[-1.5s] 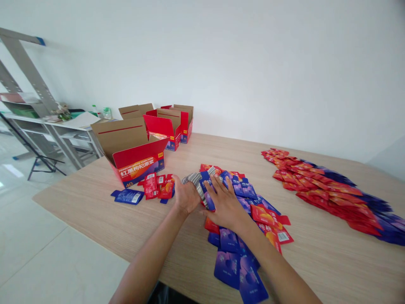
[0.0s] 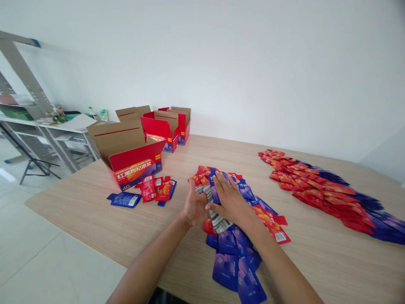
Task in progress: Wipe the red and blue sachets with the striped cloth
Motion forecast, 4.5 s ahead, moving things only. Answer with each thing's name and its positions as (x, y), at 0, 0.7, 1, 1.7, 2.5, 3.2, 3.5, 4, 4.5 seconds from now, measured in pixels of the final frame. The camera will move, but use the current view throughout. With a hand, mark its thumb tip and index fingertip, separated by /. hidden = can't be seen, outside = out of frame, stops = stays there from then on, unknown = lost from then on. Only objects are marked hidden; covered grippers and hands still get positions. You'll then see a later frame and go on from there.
striped cloth: (213, 209) (196, 183) (196, 181) (203, 181) (196, 186) (211, 204) (210, 203) (205, 187) (214, 186)
blue sachet: (216, 189) (206, 197) (206, 201) (206, 206) (209, 186) (214, 181) (211, 182) (203, 185) (199, 185)
left hand: (192, 179)/(217, 189) (178, 172)/(203, 175) (176, 172)/(198, 172) (180, 173)/(202, 175) (175, 173)/(201, 171) (195, 180)/(222, 183) (193, 180)/(220, 183) (178, 176)/(204, 175) (183, 177)/(207, 180)
right hand: (205, 203)/(211, 177) (202, 213)/(200, 190) (202, 220)/(197, 196) (200, 223)/(196, 197) (209, 189)/(209, 184) (217, 187)/(214, 178) (214, 189)/(211, 180) (205, 196)/(200, 185) (198, 201)/(197, 184)

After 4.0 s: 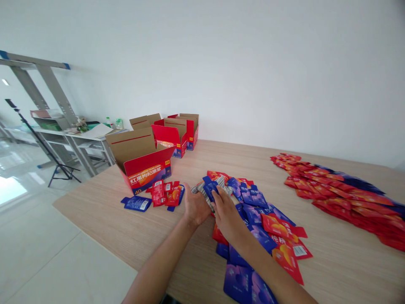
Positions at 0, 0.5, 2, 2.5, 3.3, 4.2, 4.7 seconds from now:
striped cloth: (214, 193) (224, 192) (214, 189) (216, 203) (183, 185) (199, 185) (211, 193)
blue sachet: (212, 191) (208, 190) (213, 212) (222, 202) (173, 175) (151, 194) (151, 194)
red sachet: hidden hidden hidden hidden (218, 209) (223, 213) (226, 216)
left hand: (187, 181)/(212, 180) (192, 183)/(216, 186) (191, 181)/(219, 183) (200, 184)/(220, 187) (172, 177)/(173, 173) (183, 177)/(194, 172) (191, 178)/(210, 179)
right hand: (215, 203)/(209, 191) (207, 208)/(206, 190) (211, 229)/(207, 206) (225, 199)/(216, 194) (240, 189)/(240, 188) (222, 199)/(221, 205) (226, 204)/(224, 203)

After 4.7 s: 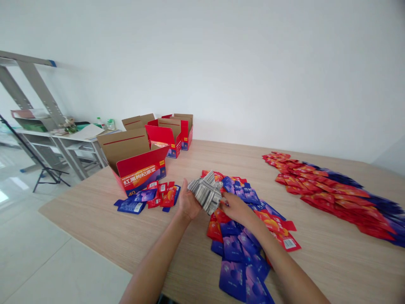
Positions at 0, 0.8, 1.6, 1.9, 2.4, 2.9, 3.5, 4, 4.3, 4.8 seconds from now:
striped cloth: (206, 193) (202, 189) (211, 207) (213, 210) (210, 203) (209, 192) (224, 193) (212, 187) (217, 189) (210, 200)
red sachet: (221, 215) (233, 185) (212, 193) (215, 190) (213, 190) (210, 194) (202, 191) (202, 197) (197, 195) (210, 186)
left hand: (186, 179)/(204, 179) (183, 177)/(201, 176) (199, 182)/(214, 183) (201, 184)/(221, 188) (191, 181)/(216, 182) (188, 181)/(213, 180) (191, 185)/(216, 188) (180, 182)/(208, 182) (184, 184)/(206, 184) (188, 183)/(214, 183)
right hand: (221, 203)/(218, 202) (231, 189)/(235, 181) (212, 196)/(210, 186) (215, 193)/(214, 183) (213, 195)/(212, 186) (207, 201)/(208, 191) (205, 201)/(203, 189) (212, 208)/(201, 198) (206, 208)/(195, 196) (216, 193)/(210, 181)

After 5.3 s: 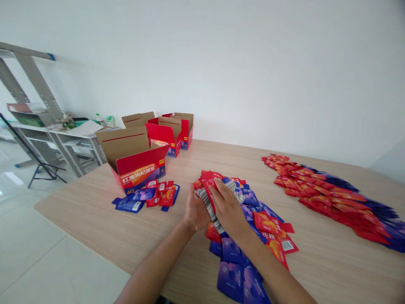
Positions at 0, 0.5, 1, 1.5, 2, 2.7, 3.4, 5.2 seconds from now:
striped cloth: (211, 207) (208, 193) (222, 194) (227, 198) (210, 188) (211, 191) (204, 186) (172, 185)
red sachet: (211, 188) (209, 193) (200, 200) (203, 200) (204, 195) (204, 201) (212, 197) (159, 184)
left hand: (192, 183)/(220, 185) (182, 179)/(209, 180) (185, 183)/(210, 190) (190, 186)/(215, 189) (182, 178)/(209, 178) (183, 177)/(208, 179) (203, 186)/(203, 179) (159, 178)/(167, 173)
right hand: (216, 198)/(206, 187) (217, 209)/(204, 197) (200, 215)/(195, 194) (198, 214)/(198, 190) (213, 222)/(197, 203) (209, 226)/(196, 210) (221, 193)/(213, 193) (209, 209)/(204, 197)

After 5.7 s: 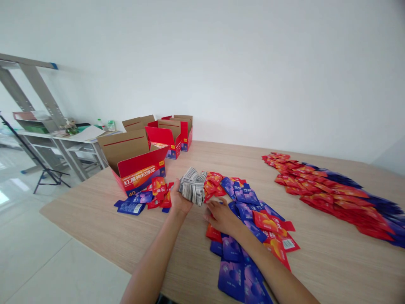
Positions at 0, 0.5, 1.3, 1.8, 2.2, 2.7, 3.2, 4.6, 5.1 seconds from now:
striped cloth: (193, 186) (201, 194) (209, 203) (202, 191) (194, 185) (187, 182) (201, 189) hidden (254, 212)
red sachet: (214, 232) (214, 232) (221, 227) (223, 218) (226, 204) (216, 210) (235, 199) (226, 205) (226, 205)
left hand: (179, 178)/(188, 172) (192, 183)/(198, 182) (203, 188)/(209, 189) (194, 181)/(199, 180) (190, 180)/(192, 177) (183, 178)/(185, 174) (192, 179)/(200, 177) (220, 236)/(213, 216) (134, 264)/(122, 246)
right hand: (204, 214)/(204, 208) (204, 217)/(199, 208) (224, 242)/(212, 220) (222, 230)/(219, 220) (229, 199)/(227, 200) (223, 201)/(220, 199) (244, 188)/(241, 192) unknown

